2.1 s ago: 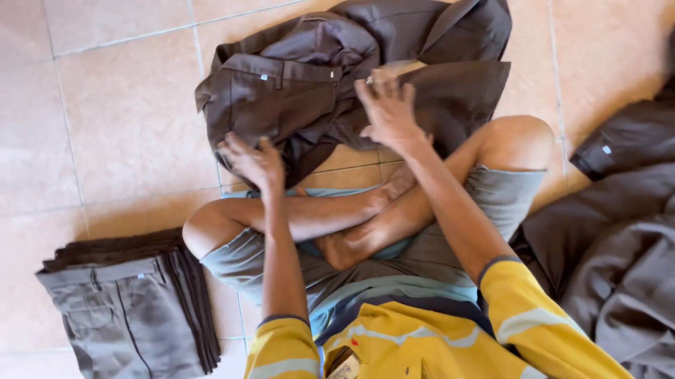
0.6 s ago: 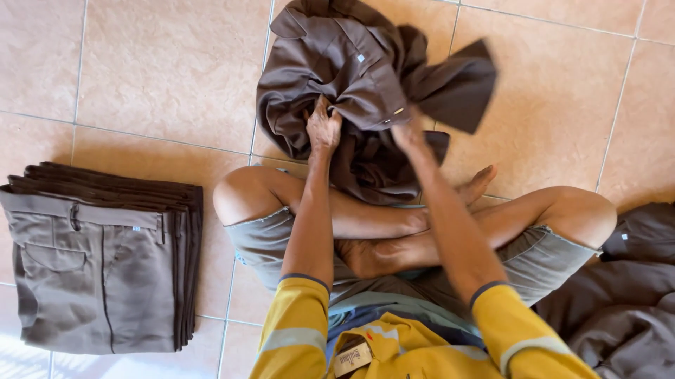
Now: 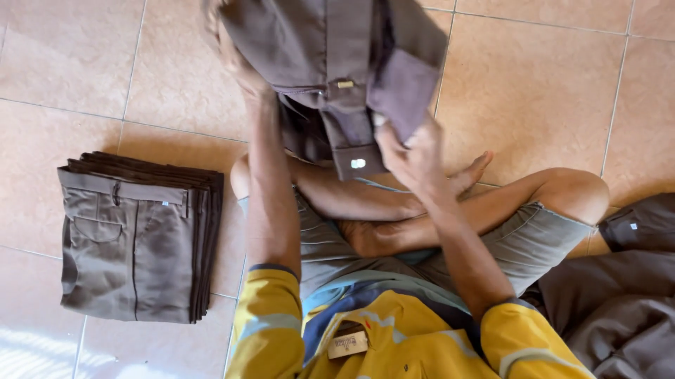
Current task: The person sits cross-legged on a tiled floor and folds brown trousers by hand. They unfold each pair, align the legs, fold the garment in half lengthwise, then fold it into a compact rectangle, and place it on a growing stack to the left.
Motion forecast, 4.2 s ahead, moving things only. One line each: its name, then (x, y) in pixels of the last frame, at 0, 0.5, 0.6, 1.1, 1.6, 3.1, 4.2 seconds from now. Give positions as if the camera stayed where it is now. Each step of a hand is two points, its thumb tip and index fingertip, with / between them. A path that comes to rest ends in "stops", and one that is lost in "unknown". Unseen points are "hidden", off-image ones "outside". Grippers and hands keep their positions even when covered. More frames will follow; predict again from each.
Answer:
brown trousers: (332, 68) (370, 93) (372, 93) (393, 99) (391, 96) (394, 101) (404, 94)
left hand: (244, 23)/(229, 20) (320, 134)/(323, 130) (344, 120)/(341, 111) (342, 119)/(332, 109) (432, 97)/(421, 84) (425, 142)/(425, 122) unknown
right hand: (384, 118)/(389, 117) (460, 140)/(466, 146) (461, 124)/(469, 122) (496, 122)/(519, 103) (473, 112)/(465, 116) (430, 130)/(426, 121) (446, 131)/(467, 131)

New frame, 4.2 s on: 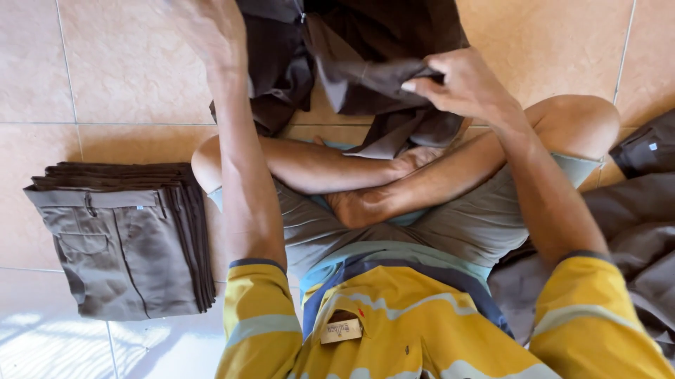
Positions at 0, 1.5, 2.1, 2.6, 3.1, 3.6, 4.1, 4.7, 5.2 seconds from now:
brown trousers: (353, 53) (355, 61) (343, 48) (362, 53) (501, 19) (373, 26) (360, 38) (350, 48) (359, 53)
right hand: (408, 90)/(434, 84) (346, 133)/(350, 119) (362, 85)/(388, 56) (382, 57)/(384, 51) outside (417, 93)/(427, 60) (472, 75)/(486, 59) (513, 72)/(521, 37) (428, 77)/(418, 65)

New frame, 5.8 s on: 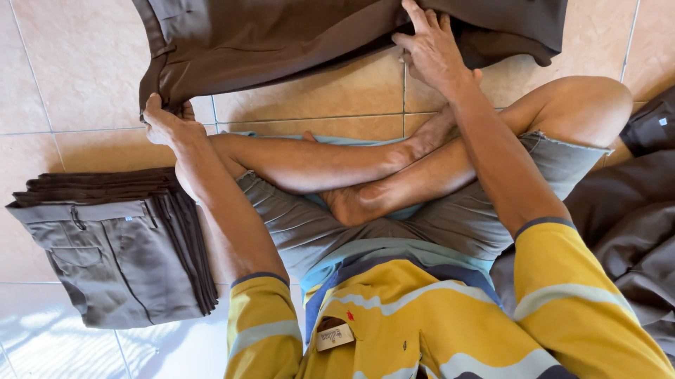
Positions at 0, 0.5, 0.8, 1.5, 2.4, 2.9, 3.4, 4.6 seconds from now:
brown trousers: (337, 34) (321, 16) (325, 18) outside (299, 23) (307, 20) (297, 37) (316, 46)
left hand: (156, 96)/(155, 101) (160, 103)/(157, 127) (164, 99)/(150, 134) (282, 20)/outside (152, 16)/outside (180, 15)/(195, 2) (149, 63)/(155, 50) (193, 114)/(200, 112)
right hand: (414, 52)/(399, 44) (434, 7)/(432, 10) (432, 13)/(424, 12) (404, 22)/(394, 14) outside (307, 68)/(324, 49) (341, 128)/(336, 128) outside

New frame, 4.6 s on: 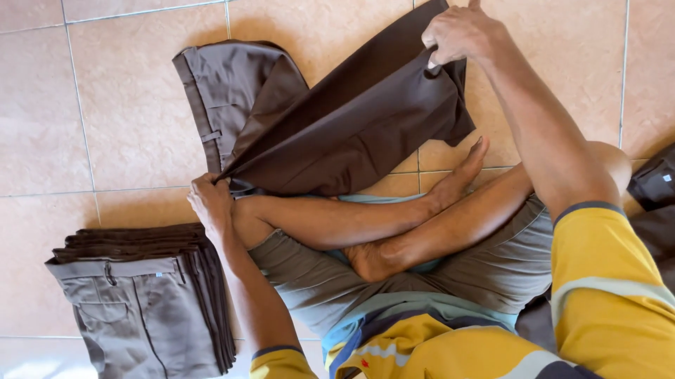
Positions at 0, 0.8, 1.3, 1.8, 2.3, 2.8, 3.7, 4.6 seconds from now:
brown trousers: (332, 126) (335, 122) (335, 104) (343, 78) (322, 93) (320, 95) (320, 97) (295, 109)
left hand: (222, 184)/(227, 181) (225, 182)/(223, 177) (178, 117)/(187, 120) (200, 164)/(203, 152) (290, 149)/(276, 131) (303, 148)/(292, 130) (317, 138)/(299, 116) (329, 151)/(314, 122)
right hand: (435, 65)/(447, 50) (430, 28)/(429, 25) unknown

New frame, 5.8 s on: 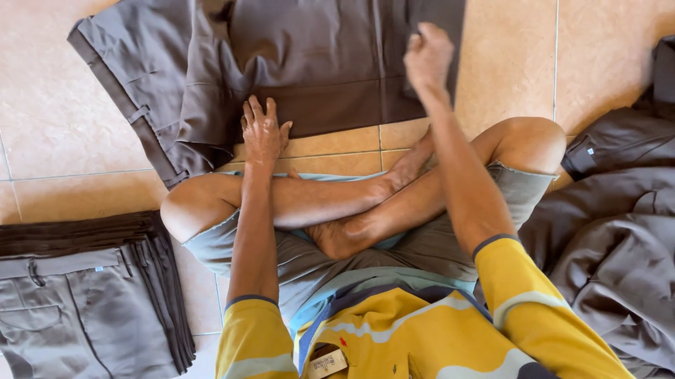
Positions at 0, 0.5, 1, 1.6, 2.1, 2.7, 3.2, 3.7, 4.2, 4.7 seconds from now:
brown trousers: (274, 68) (244, 74) (318, 68) (313, 73) (300, 69) (313, 71) (343, 69) (290, 78) (295, 69) (319, 66)
left hand: (288, 124)/(268, 99) (282, 130)/(267, 103) (291, 111)/(280, 123) (371, 96)/(354, 95) (327, 97)/(320, 101) (339, 100)/(330, 97) (352, 114)/(348, 96) (355, 123)/(364, 111) (342, 131)/(356, 130) (271, 99)/(228, 106)
right hand: (417, 36)/(415, 29) (387, 59)/(403, 64) (484, 49)/(500, 45) (445, 72)/(455, 63) (466, 62)/(472, 58) (477, 60)/(496, 56) (511, 20)/(527, 26) outside (368, 88)/(380, 89) (373, 93)/(396, 61)

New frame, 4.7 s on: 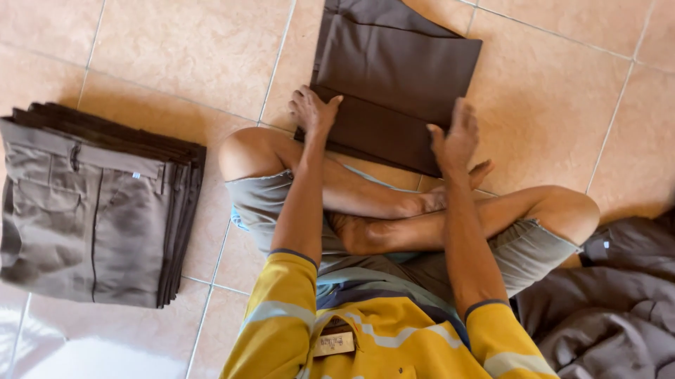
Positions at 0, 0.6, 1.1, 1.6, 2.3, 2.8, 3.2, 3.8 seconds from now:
brown trousers: (392, 86) (384, 71) (397, 63) (404, 87) (416, 75) (418, 82) stops
left hand: (342, 97)/(303, 87) (362, 27)/outside (434, 102)/(452, 84) (373, 148)/(367, 121) (326, 109)/(314, 95) (342, 72)/(346, 58) (323, 66)/(338, 35) (359, 125)/(335, 108)
right hand: (432, 126)/(462, 107) (424, 128)/(440, 116) (461, 129)/(446, 131) (448, 132)/(454, 135) (453, 132)/(477, 128) (380, 159)/(368, 142) (392, 175)/(370, 156) (392, 171)/(373, 155)

